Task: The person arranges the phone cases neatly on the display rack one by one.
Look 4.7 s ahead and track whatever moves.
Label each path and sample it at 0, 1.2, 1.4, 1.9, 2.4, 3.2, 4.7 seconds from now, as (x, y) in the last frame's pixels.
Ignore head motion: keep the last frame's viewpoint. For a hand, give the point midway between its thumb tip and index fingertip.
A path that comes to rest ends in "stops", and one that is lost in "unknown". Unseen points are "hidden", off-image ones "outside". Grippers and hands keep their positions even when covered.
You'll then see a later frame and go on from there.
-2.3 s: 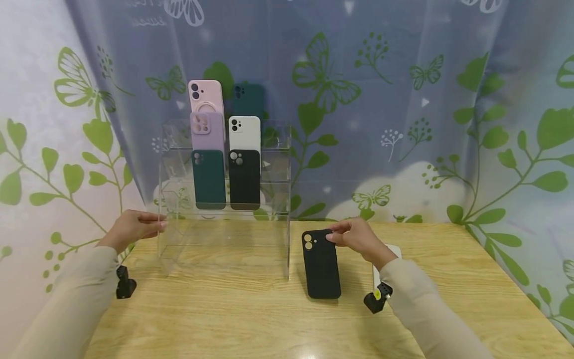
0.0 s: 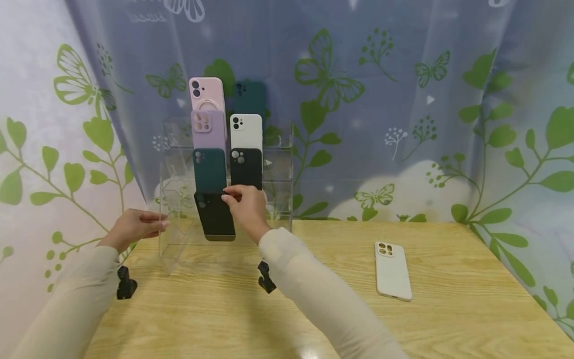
right hand: (226, 191) (227, 219) (227, 219) (227, 221) (228, 221) (251, 214) (380, 247)

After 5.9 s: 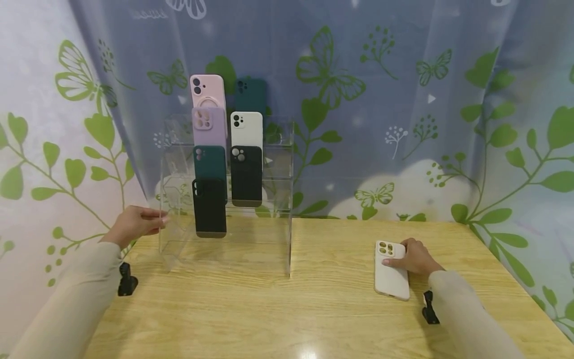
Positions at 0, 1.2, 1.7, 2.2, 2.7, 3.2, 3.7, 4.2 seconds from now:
cream white phone case: (391, 269) (374, 253) (335, 238) (288, 229) (258, 210) (250, 199) (244, 208) (245, 206)
right hand: (387, 252) (377, 219) (345, 205) (302, 196) (275, 182) (265, 177) (259, 181) (259, 178)

